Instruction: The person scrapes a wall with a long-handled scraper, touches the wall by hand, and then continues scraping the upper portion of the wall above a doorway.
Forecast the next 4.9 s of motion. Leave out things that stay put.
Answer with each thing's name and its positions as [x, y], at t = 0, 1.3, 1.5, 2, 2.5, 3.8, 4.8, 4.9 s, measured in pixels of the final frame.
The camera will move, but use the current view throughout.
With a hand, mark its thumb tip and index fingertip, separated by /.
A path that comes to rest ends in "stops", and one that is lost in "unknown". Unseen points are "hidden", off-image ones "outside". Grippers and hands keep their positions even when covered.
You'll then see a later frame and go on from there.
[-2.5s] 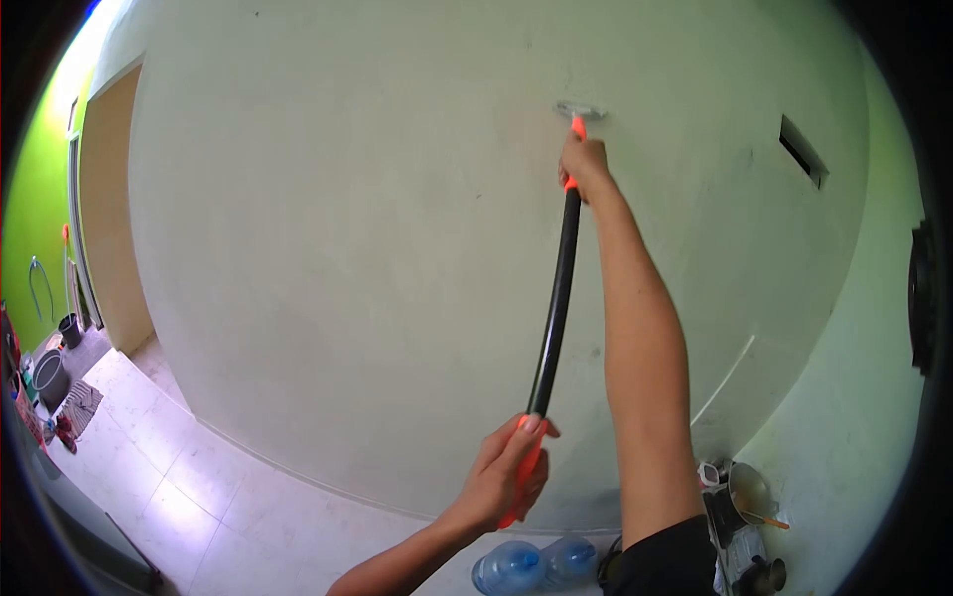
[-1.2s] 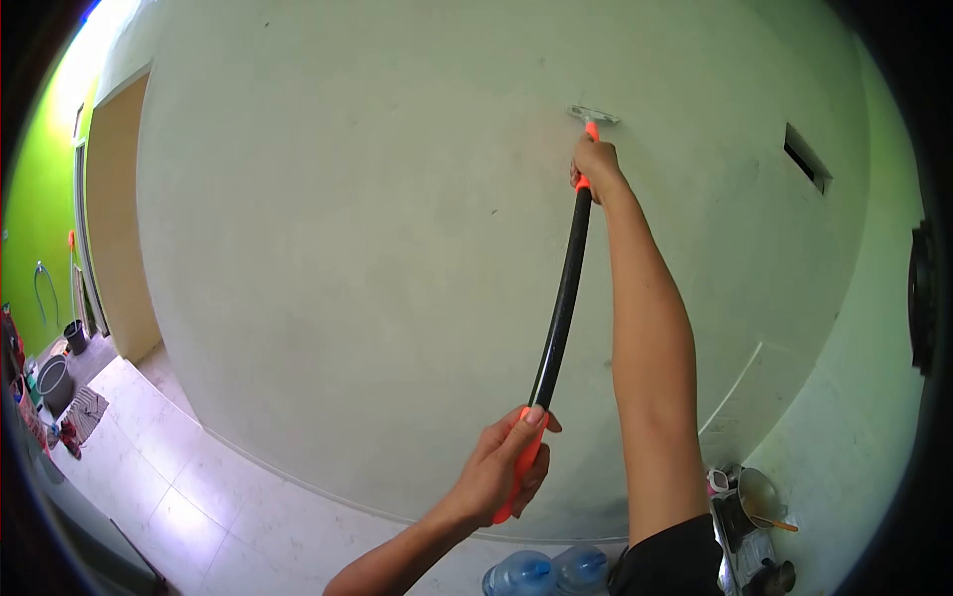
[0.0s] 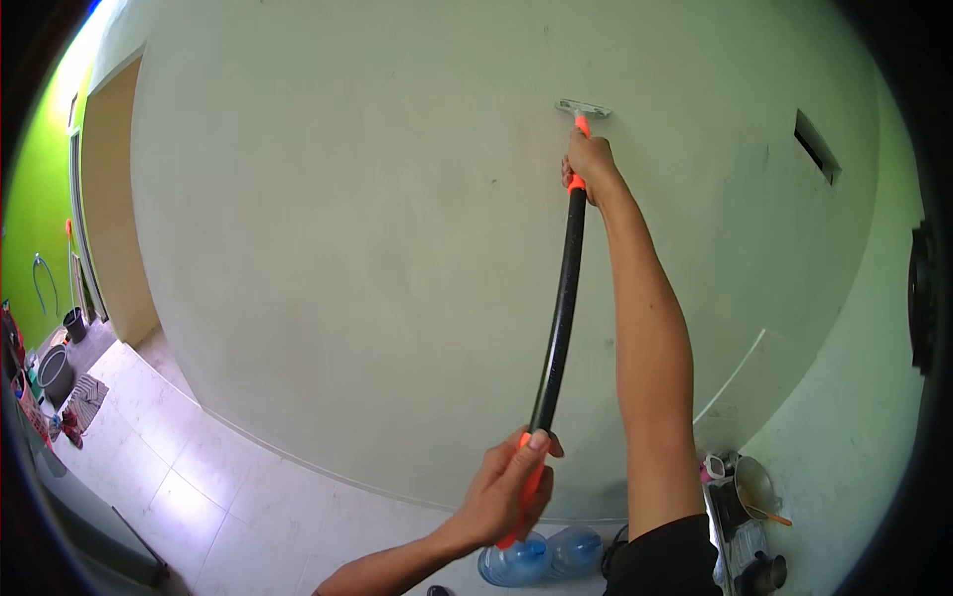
long-handled orange and black scraper: [570, 274] [584, 237] [584, 220] [584, 212] [587, 161] [625, 128] [632, 118] [631, 114]
left hand: [537, 430]/[555, 458] [565, 382]/[579, 419] [555, 367]/[571, 404] [561, 344]/[574, 383] [562, 293]/[580, 339] [652, 270]/[604, 214] [671, 272]/[618, 212] [668, 266]/[617, 209]
right hand: [576, 127]/[566, 155] [582, 93]/[578, 122] [588, 90]/[580, 115] [585, 78]/[579, 101] [590, 47]/[585, 66] [610, 29]/[610, 42] stops

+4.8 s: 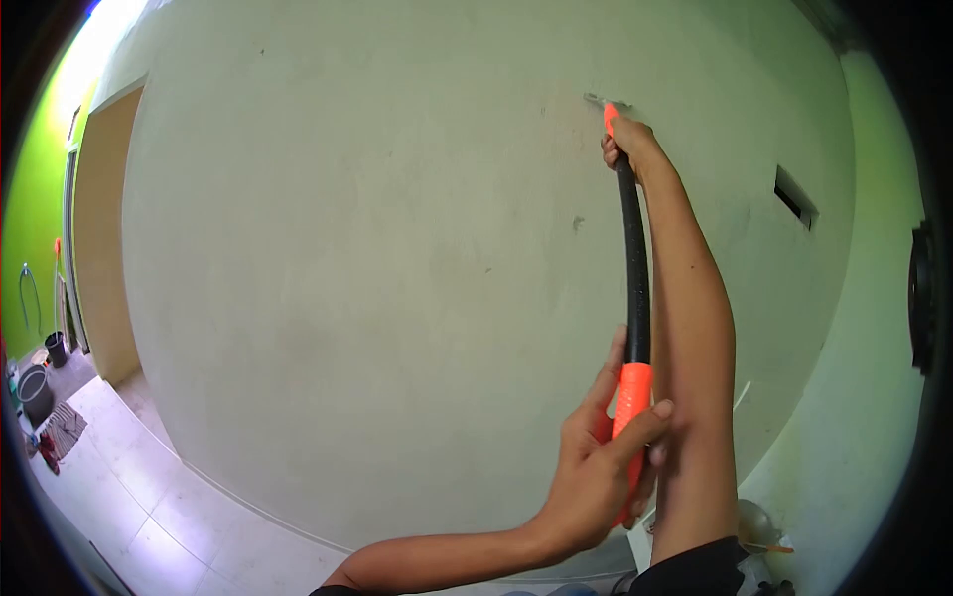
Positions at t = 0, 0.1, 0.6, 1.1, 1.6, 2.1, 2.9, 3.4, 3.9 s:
long-handled orange and black scraper: [633, 228] [632, 224] [630, 225] [637, 202] [628, 204] [564, 284] [547, 279] [538, 285] [539, 275]
left hand: [669, 402]/[622, 336] [667, 395]/[620, 332] [658, 390]/[618, 331] [673, 354]/[625, 301] [653, 352]/[614, 298] [555, 440]/[533, 387] [532, 456]/[511, 395] [522, 464]/[506, 402] [518, 449]/[501, 391]
right hand: [612, 124]/[611, 132] [612, 118]/[611, 127] [611, 103]/[612, 128] [613, 94]/[609, 112] [611, 94]/[610, 108] [571, 153]/[572, 147] [557, 148]/[551, 150] stops

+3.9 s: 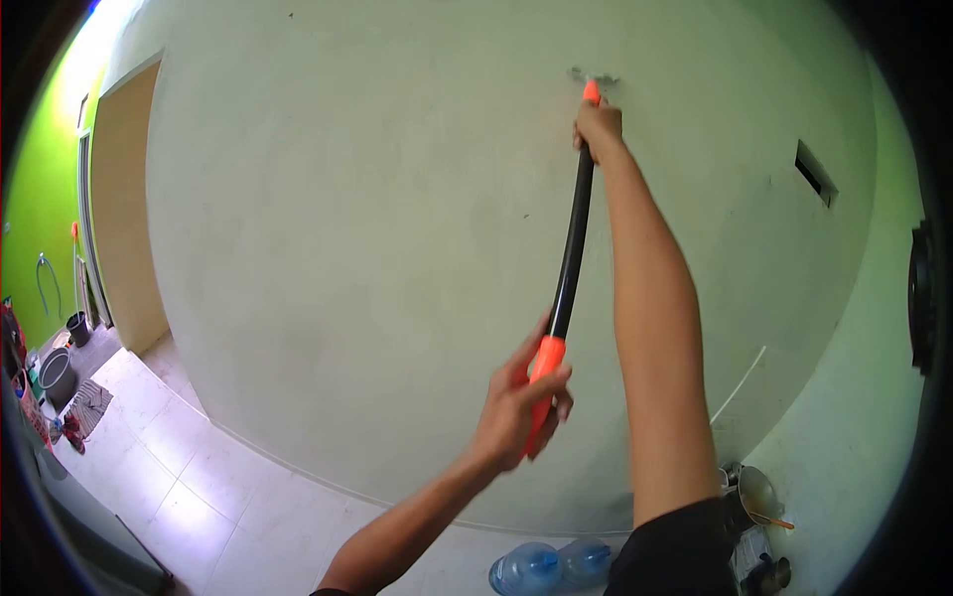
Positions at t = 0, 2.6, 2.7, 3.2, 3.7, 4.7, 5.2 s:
long-handled orange and black scraper: [578, 216] [499, 523] [498, 523] [615, 391] [812, 368] [798, 308] [794, 298]
left hand: [566, 365]/[546, 317] [479, 554]/[480, 548] [496, 534]/[498, 529] [647, 413]/[641, 397] [829, 337]/[823, 318] [788, 262]/[782, 252] [789, 256]/[781, 246]
right hand: [587, 102]/[581, 106] [530, 488]/[555, 453] [521, 497]/[560, 455] [572, 553]/[587, 527] [770, 488]/[772, 466] [809, 408]/[799, 378] [800, 384]/[796, 365]

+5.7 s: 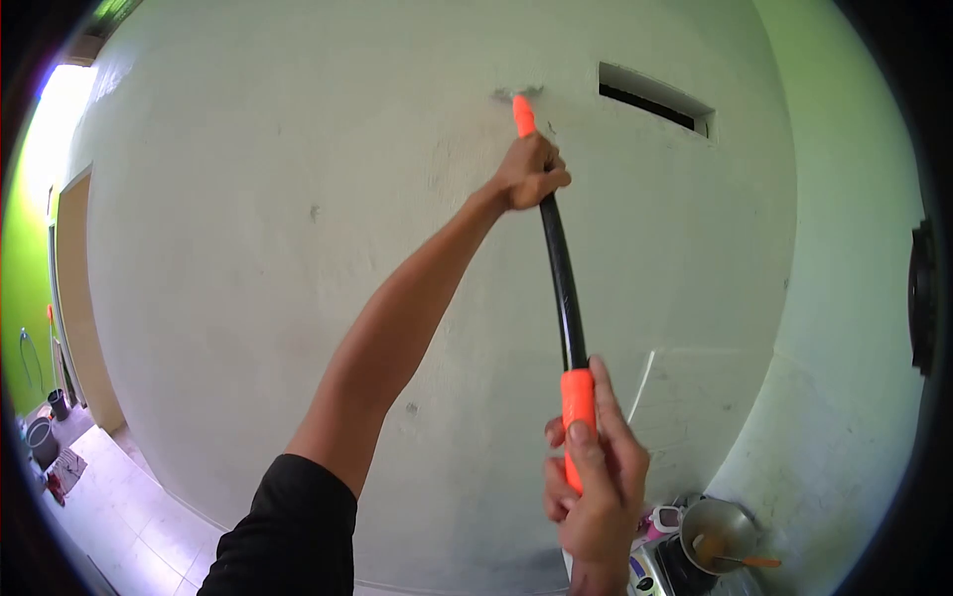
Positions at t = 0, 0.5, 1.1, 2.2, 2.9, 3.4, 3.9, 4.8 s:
long-handled orange and black scraper: [557, 247] [578, 244] [575, 281] [559, 261] [572, 271] [573, 255] [581, 138] [547, 211]
left hand: [558, 180]/[536, 176] [570, 179]/[552, 181] [566, 210]/[542, 207] [557, 187]/[536, 192] [567, 192]/[550, 203] [571, 176]/[553, 191] [572, 80]/[561, 97] [541, 142]/[526, 159]
right hand: [584, 422]/[595, 367] [625, 419]/[624, 362] [616, 463]/[619, 405] [589, 425]/[597, 374] [617, 450]/[622, 391] [631, 440]/[627, 378] [668, 256]/[641, 228] [617, 383]/[606, 333]

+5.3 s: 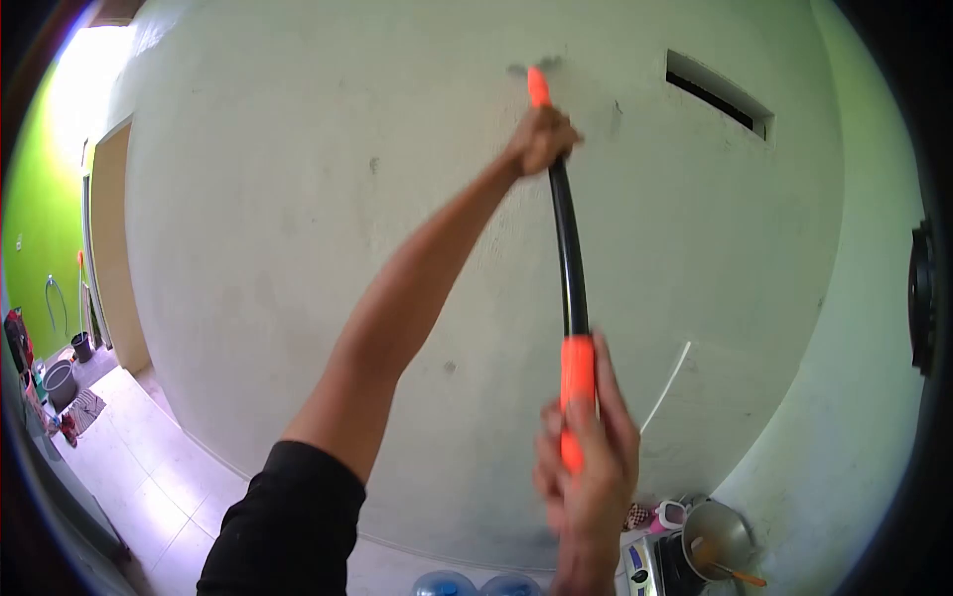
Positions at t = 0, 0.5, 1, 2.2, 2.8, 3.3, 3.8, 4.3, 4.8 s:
long-handled orange and black scraper: [566, 221] [536, 301] [468, 525] outside outside outside outside outside outside
left hand: [578, 134]/[561, 150] [556, 239]/[536, 238] [488, 528]/[465, 528] outside outside outside outside outside outside
right hand: [583, 382]/[592, 337] [532, 479]/[546, 437] outside outside outside outside outside outside outside

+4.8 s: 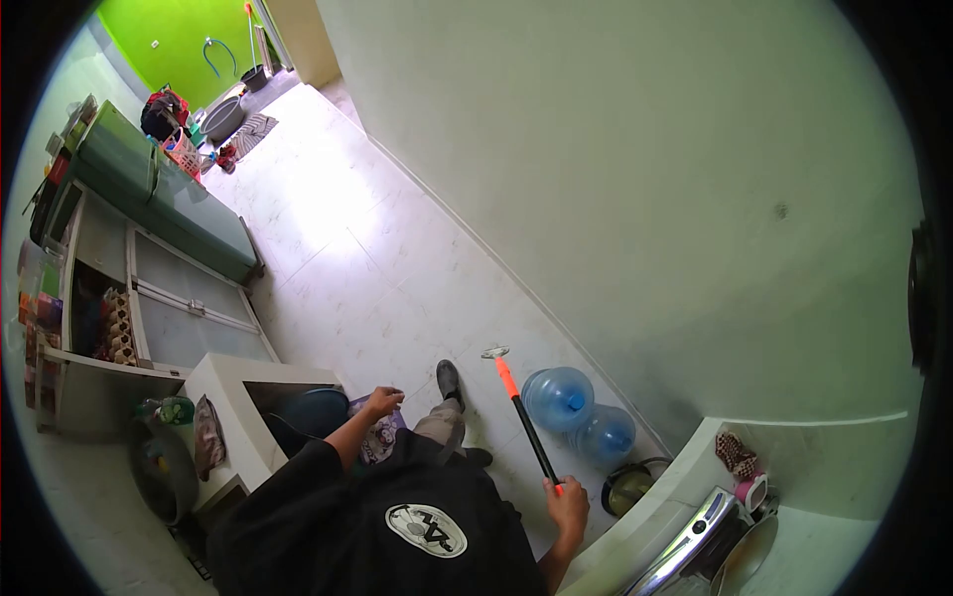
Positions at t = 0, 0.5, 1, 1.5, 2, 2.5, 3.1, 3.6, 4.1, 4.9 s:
long-handled orange and black scraper: [527, 423] [526, 418] [519, 430] [512, 411] [493, 344] [404, 193] [346, 135] [279, 68] [237, 29] hidden
left hand: [403, 395]/[402, 394] [396, 400]/[397, 400] [400, 403]/[400, 403] [391, 400]/[392, 401] [378, 373]/[379, 375] [345, 371]/[348, 372] [314, 310]/[320, 316] unknown
right hand: [545, 481]/[559, 485] [544, 480]/[557, 485] [538, 485]/[551, 490] [539, 465]/[553, 470] [528, 386]/[542, 395] [452, 256]/[460, 271] [372, 162]/[378, 170] unknown

